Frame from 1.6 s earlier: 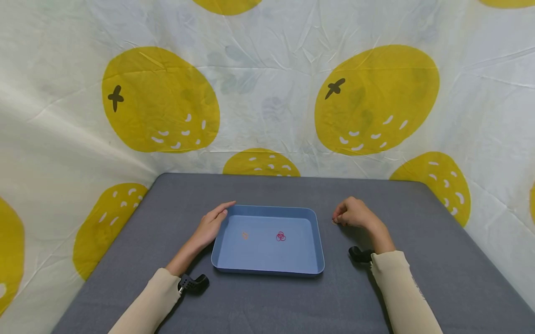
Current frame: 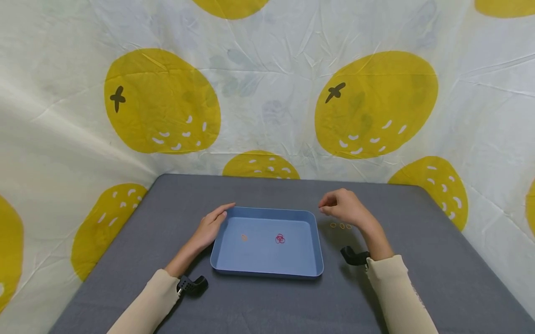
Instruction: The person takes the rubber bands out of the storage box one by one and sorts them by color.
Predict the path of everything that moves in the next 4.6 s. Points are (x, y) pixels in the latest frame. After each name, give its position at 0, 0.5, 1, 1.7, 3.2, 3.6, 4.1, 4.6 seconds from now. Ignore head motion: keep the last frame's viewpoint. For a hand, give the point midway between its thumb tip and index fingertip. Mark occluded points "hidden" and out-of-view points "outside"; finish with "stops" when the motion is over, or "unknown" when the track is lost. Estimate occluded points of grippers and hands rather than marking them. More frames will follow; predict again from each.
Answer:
right hand: (326, 210) (309, 210) (279, 213) (253, 221) (249, 236) stops

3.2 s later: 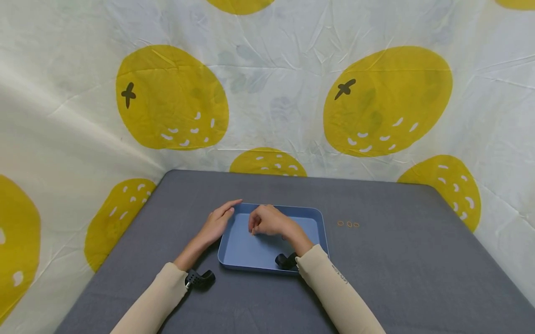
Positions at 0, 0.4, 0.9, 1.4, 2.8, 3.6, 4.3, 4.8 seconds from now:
orange rubber band: (252, 233) (252, 233) (252, 233) (251, 232) (259, 220) (297, 215) (332, 214) (345, 214)
right hand: (256, 233) (256, 233) (255, 232) (255, 229) (263, 220) (303, 213) (339, 214) (352, 214)

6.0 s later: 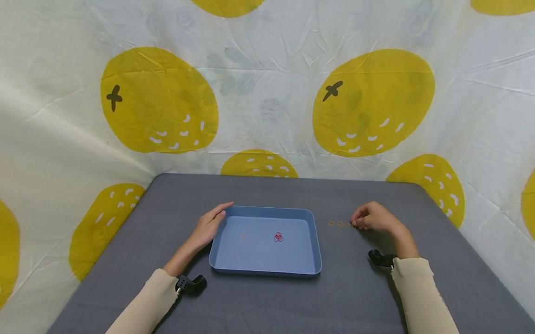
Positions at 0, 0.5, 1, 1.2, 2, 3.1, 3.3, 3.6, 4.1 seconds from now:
right hand: (359, 225) (358, 225) (358, 224) (359, 224) (357, 214) (330, 212) (321, 211) (307, 211) (284, 210)

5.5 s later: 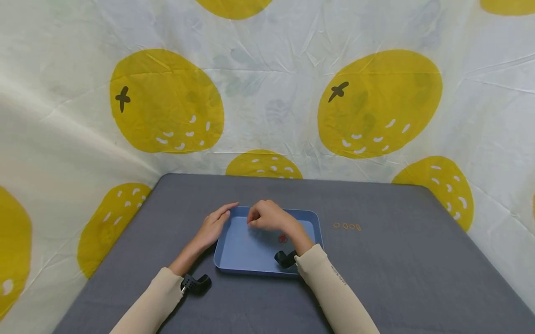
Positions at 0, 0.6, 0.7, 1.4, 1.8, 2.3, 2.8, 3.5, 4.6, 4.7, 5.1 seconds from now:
orange rubber band: (247, 238) (247, 238) (247, 238) (249, 237) (250, 237) (249, 237) (251, 229) (261, 222) (312, 210) (317, 210) (338, 208)
right hand: (253, 227) (252, 235) (253, 235) (255, 237) (255, 237) (255, 235) (257, 227) (265, 219) (317, 209) (324, 209) (346, 209)

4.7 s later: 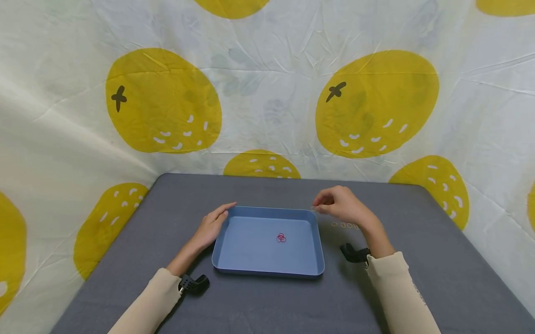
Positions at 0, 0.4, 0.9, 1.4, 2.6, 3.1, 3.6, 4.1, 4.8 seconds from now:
orange rubber band: (314, 210) (336, 207) (349, 214) (358, 217) (362, 225) stops
right hand: (321, 209) (344, 208) (357, 214) (366, 216) (369, 226) stops

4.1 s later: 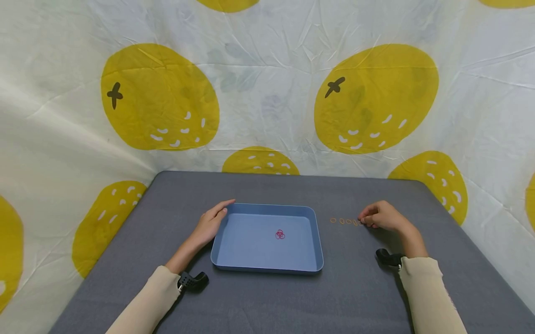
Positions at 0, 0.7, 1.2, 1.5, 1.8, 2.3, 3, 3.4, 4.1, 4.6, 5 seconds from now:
right hand: (368, 223) (369, 220) (367, 212) (364, 209) (361, 208) (353, 208) (333, 206) (319, 205) (290, 207) (283, 221) (286, 229)

